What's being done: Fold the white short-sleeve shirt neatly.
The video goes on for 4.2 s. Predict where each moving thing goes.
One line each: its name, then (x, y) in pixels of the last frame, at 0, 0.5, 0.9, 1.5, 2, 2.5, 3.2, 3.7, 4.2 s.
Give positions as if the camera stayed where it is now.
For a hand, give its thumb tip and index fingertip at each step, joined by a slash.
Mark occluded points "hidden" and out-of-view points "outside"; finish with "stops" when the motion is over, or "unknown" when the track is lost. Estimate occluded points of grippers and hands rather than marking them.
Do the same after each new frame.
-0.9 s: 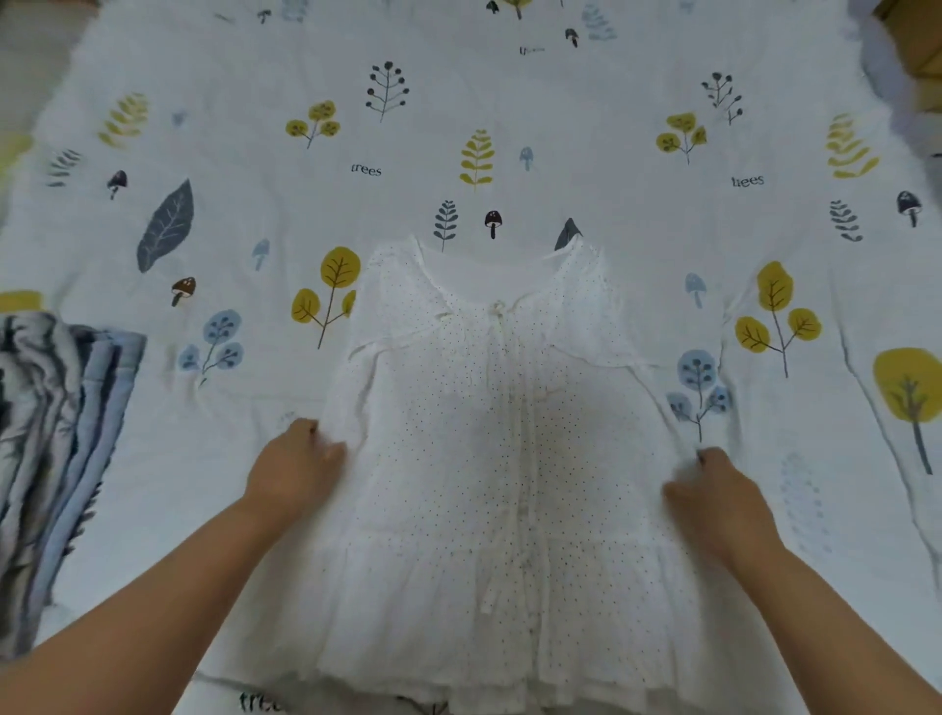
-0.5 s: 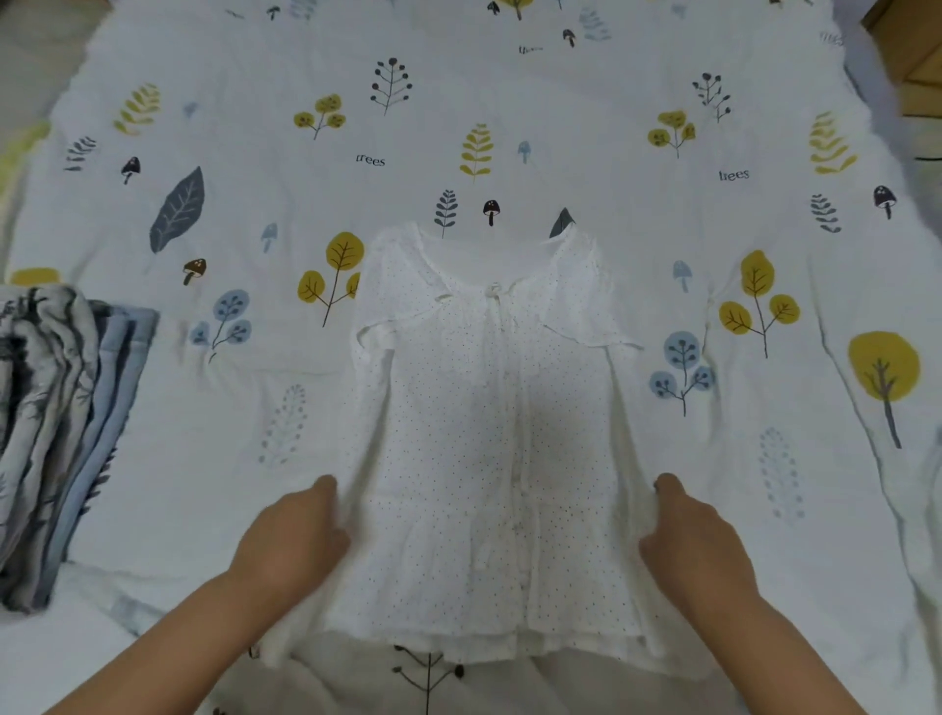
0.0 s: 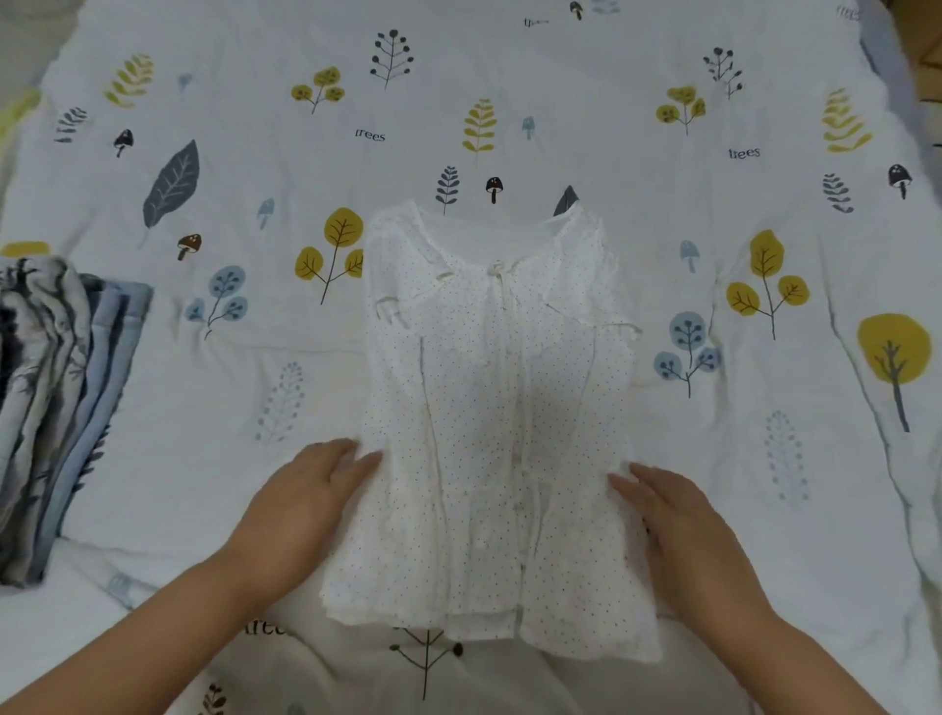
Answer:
white dotted short-sleeve shirt: (495, 427) (496, 422) (492, 355) (494, 292) (493, 303) (494, 350) (490, 345) (496, 353) (463, 335)
left hand: (304, 547)/(363, 465) (345, 535)/(418, 525) (400, 369)/(408, 387) (390, 224)/(389, 223) (388, 297)/(356, 294) (362, 338)/(361, 345) (383, 272)/(372, 248) (395, 329)/(381, 286) (392, 335)/(399, 305)
right hand: (661, 555)/(609, 474) (630, 577)/(569, 548) (562, 396)/(559, 394) (597, 230)/(593, 232) (584, 313)/(628, 301) (592, 351)/(625, 346) (586, 289)/(611, 250) (597, 336)/(634, 305) (519, 322)/(521, 285)

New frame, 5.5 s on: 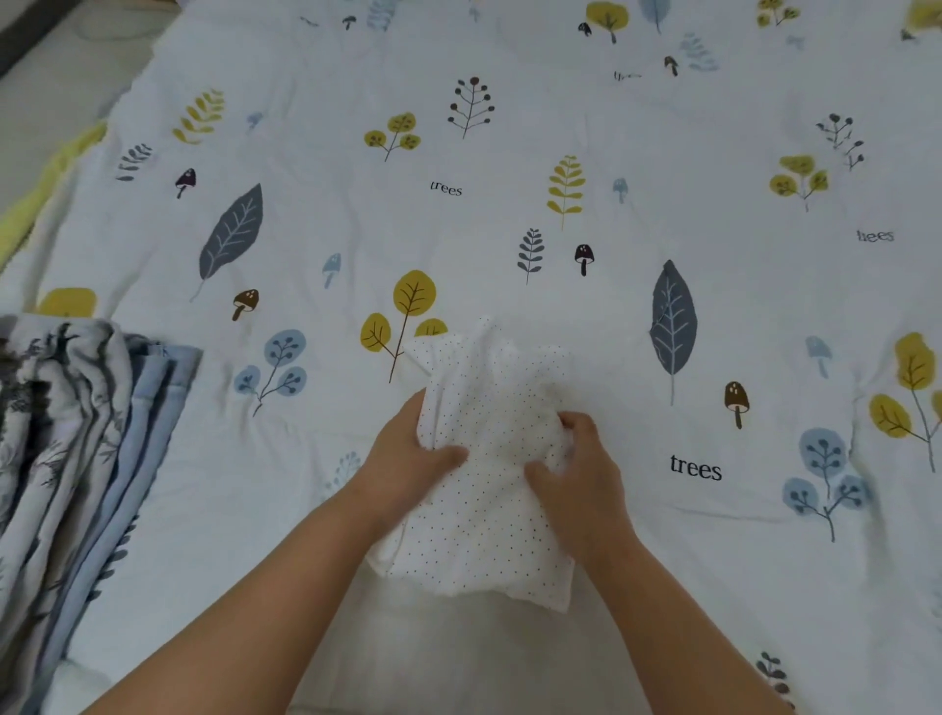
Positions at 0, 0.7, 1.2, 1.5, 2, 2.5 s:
white dotted short-sleeve shirt: (490, 464) outside hidden hidden outside outside
left hand: (469, 444)/(461, 388) outside/(226, 419) unknown

